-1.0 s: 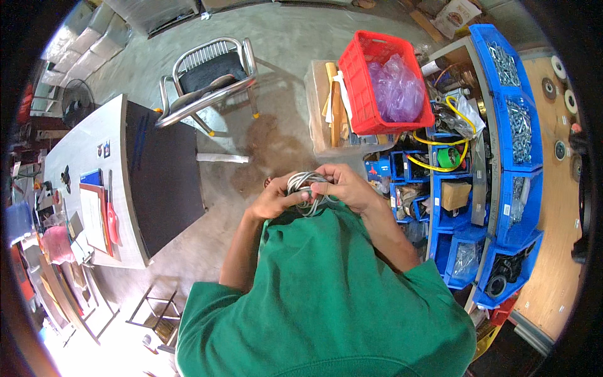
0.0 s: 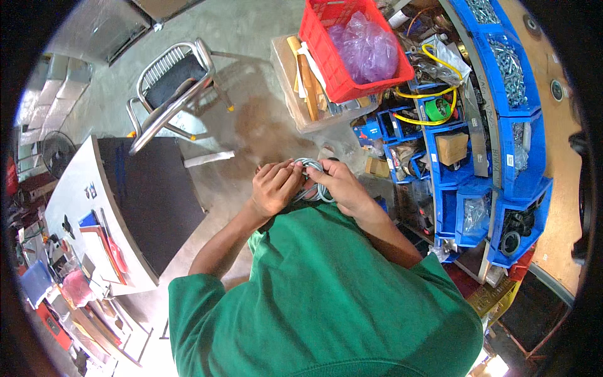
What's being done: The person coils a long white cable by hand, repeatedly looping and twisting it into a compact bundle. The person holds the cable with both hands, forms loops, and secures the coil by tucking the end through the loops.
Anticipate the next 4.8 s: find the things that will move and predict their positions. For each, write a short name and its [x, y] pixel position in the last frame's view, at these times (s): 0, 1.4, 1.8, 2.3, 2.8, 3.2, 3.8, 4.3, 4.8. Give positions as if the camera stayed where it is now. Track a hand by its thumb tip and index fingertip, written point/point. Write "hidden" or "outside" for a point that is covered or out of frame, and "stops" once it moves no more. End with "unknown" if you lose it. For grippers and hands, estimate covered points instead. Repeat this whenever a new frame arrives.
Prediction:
coiled white cable: [311, 181] [386, 118] [373, 105] [398, 113] [435, 156] [442, 173] [446, 173] [523, 202] [529, 171]
left hand: [300, 179]/[300, 165] [376, 120]/[387, 116] [379, 91]/[378, 92] [400, 101]/[400, 104] [440, 142]/[446, 127] [454, 158]/[456, 158] [446, 173]/[459, 158] [516, 152]/[517, 144] [523, 152]/[521, 151]
right hand: [308, 168]/[303, 171] [396, 113]/[383, 112] [380, 101]/[376, 98] [412, 103]/[401, 108] [448, 152]/[441, 148] [450, 172]/[443, 166] [454, 173]/[445, 160] [526, 207]/[527, 210] [532, 172]/[535, 175]

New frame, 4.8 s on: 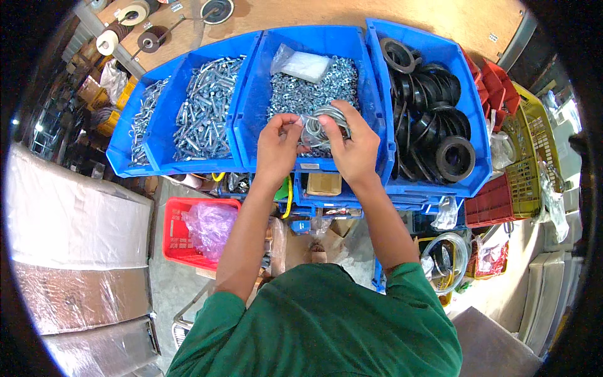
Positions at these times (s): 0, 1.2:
small crumpled clear plastic bag: [303, 138] [288, 113]
left hand: [300, 124]/[302, 122] [283, 293]/[311, 254]
right hand: [326, 120]/[334, 106] [311, 74]/[324, 67]

